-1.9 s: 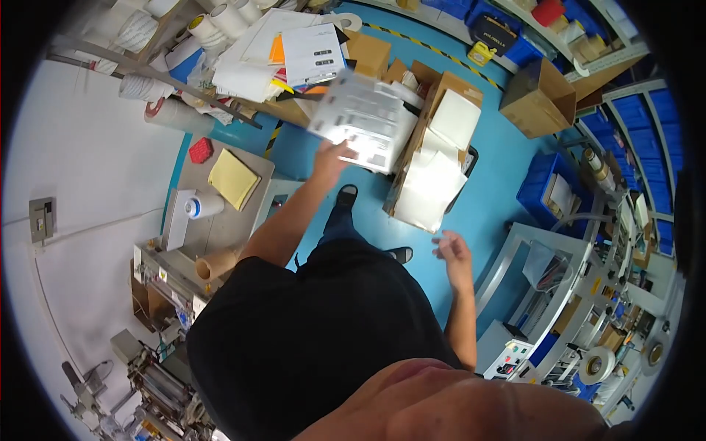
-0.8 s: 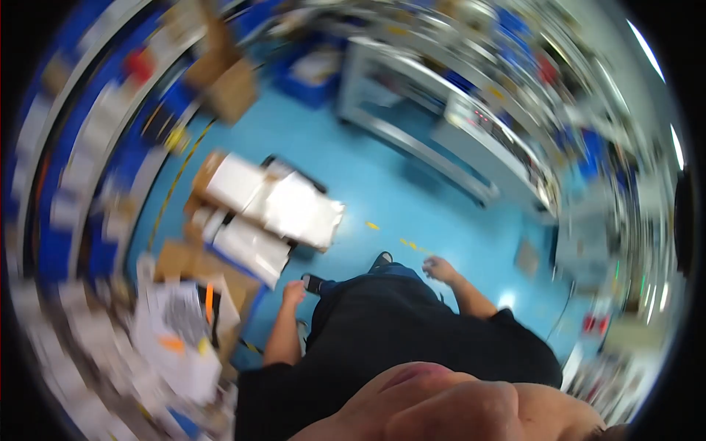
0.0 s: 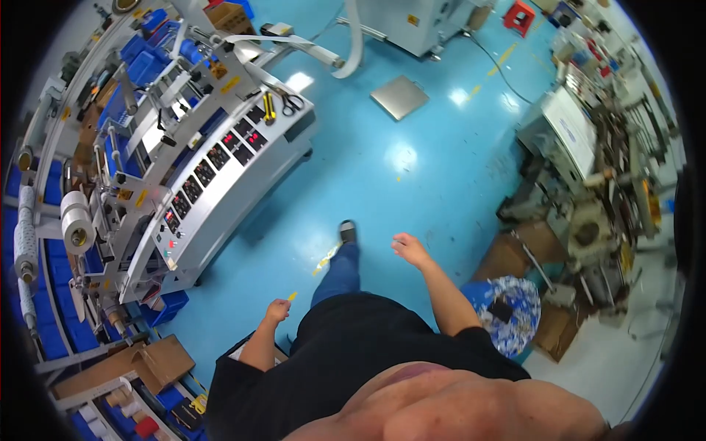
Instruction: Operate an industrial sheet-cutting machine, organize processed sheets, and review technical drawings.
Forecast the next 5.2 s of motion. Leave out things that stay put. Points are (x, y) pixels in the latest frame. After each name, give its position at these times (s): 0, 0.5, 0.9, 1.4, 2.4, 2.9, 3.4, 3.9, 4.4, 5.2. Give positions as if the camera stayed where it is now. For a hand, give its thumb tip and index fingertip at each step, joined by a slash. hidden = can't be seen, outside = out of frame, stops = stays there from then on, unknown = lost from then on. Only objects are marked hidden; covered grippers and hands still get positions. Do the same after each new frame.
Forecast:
left hand: (291, 301)/(290, 306) (404, 121)/(400, 120) (417, 109)/(410, 114) (465, 63)/(459, 65) (517, 34)/(516, 39) (528, 24)/(526, 27) (525, 16)/(523, 18) (521, 8)/(520, 11) (510, 2)/(511, 4) (514, 3)/(511, 2)
right hand: (396, 245)/(397, 240) (489, 232)/(489, 232) (505, 109)/(503, 110) (533, 83)/(531, 86) (563, 74)/(563, 75) (557, 46)/(556, 48) (542, 19)/(541, 21) (530, 8)/(530, 10) outside outside

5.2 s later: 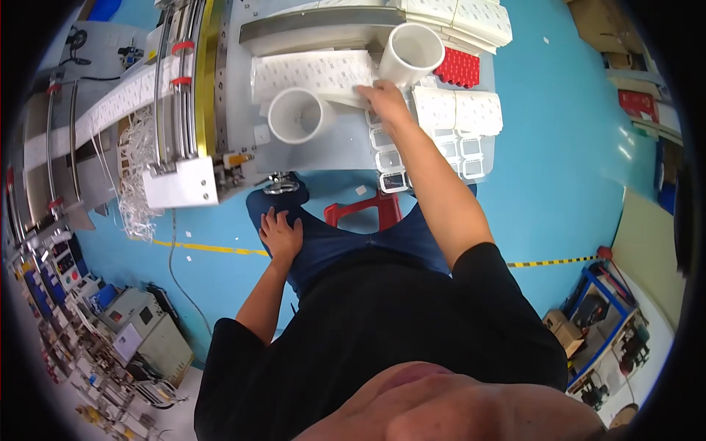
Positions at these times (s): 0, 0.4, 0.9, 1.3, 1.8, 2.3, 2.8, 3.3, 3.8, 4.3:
stack of white printed sheets: (312, 75) (314, 76) (318, 75) (312, 67) (308, 69) (291, 48) (419, 130) (427, 160) (417, 156) (424, 160)
left hand: (297, 221)/(283, 210) (315, 197)/(298, 182) (334, 104)/(312, 79) (334, 104)/(314, 79) (336, 104)/(315, 78) (339, 110)/(312, 83) (264, 135)/(365, 86) (385, 156)/(386, 133) (376, 161)/(380, 132) (377, 158)/(378, 124)
right hand: (358, 85)/(369, 84) (359, 73)/(366, 82) (359, 73)/(362, 81) (348, 66)/(355, 67) (340, 72)/(347, 64) (340, 42)/(357, 22) (505, 149)/(495, 118) (467, 164)/(469, 141) (453, 163)/(465, 144) (461, 171)/(468, 141)

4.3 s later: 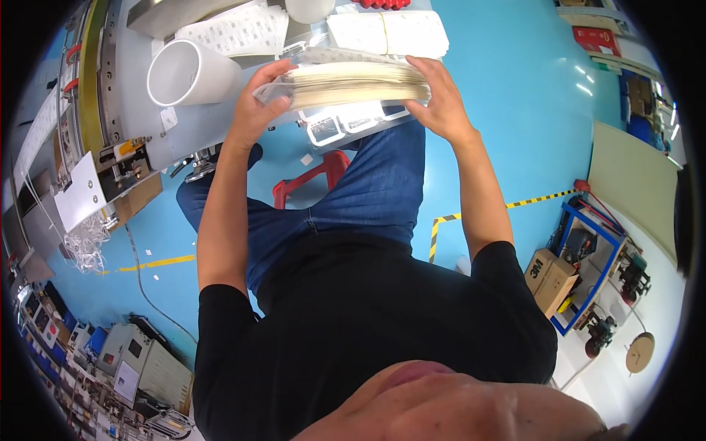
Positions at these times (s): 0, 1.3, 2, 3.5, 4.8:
left hand: (294, 101)/(291, 63) (305, 96)/(305, 90) (315, 109)/(311, 103) (330, 72)/(335, 43) (289, 87)/(289, 69)
right hand: (408, 101)/(409, 60) (404, 100)/(403, 50) (409, 100)/(409, 52) (411, 100)/(411, 54) (394, 85)/(402, 47)

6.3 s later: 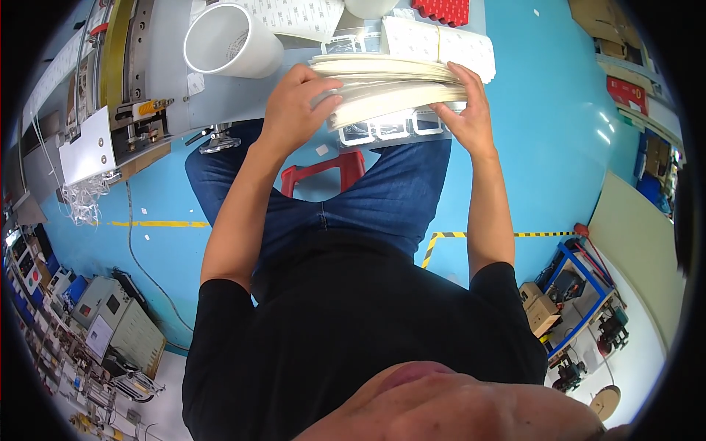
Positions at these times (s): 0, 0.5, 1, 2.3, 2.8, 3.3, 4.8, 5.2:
left hand: (334, 97)/(338, 86) (318, 90)/(312, 80) (342, 76)/(344, 56) (335, 71)/(335, 58) (335, 75)/(350, 67) (301, 82)/(330, 68) (360, 90)/(347, 60) (358, 69)/(355, 60)
right hand: (438, 103)/(450, 65) (437, 104)/(450, 67) (435, 102)/(436, 73) (447, 124)/(439, 104) (405, 103)/(399, 86) (431, 100)/(462, 69) (428, 110)/(453, 82) (420, 104)/(424, 61)

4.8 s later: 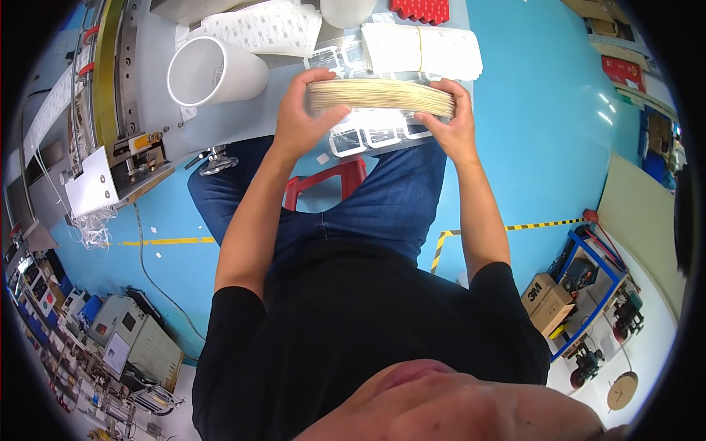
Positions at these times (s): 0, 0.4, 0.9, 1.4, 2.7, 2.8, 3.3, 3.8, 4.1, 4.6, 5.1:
stack of white printed sheets: (381, 96) (380, 89) (377, 98) (368, 106) (317, 109) stops
stack of white printed sheets: (264, 30) (264, 30) (264, 30) (264, 30) (247, 28) (246, 27) (244, 26) (244, 22) (245, 23) (252, 22) (251, 23)
left hand: (344, 101)/(328, 74) (340, 82)/(336, 73) (341, 114)/(327, 84) (328, 106)/(312, 95) (330, 72)/(308, 53) (328, 72)/(306, 53) (295, 118)/(278, 101) (259, 119)/(244, 110) stops
right hand: (416, 113)/(439, 82) (407, 108)/(405, 65) (425, 113)/(429, 86) (418, 86)/(429, 72) (315, 26)/(320, 31) (311, 27)/(315, 32) (294, 23)/(303, 27) (304, 15)/(310, 22) (295, 18)/(304, 23) (301, 10)/(307, 15) (295, 12)/(305, 13)

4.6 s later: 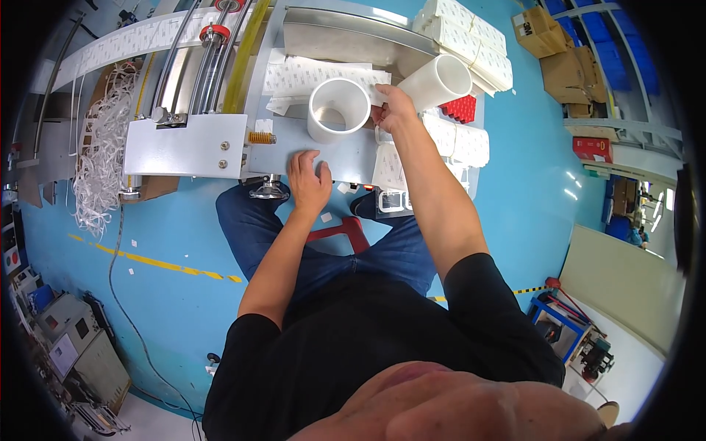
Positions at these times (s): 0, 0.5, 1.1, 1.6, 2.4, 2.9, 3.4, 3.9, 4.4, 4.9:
stack of white printed sheets: (329, 77) (327, 77) (327, 76) (327, 77) (326, 78) (326, 79) (328, 78) (327, 76) (398, 56) (460, 169)
right hand: (377, 85)/(377, 90) (372, 85)/(374, 87) (369, 81)/(368, 84) (370, 80)/(367, 83) (369, 81)/(364, 83) (368, 80)/(364, 85) (368, 82)/(364, 81) (365, 83)/(367, 77) (449, 83)/(453, 72) (494, 198)/(496, 181)

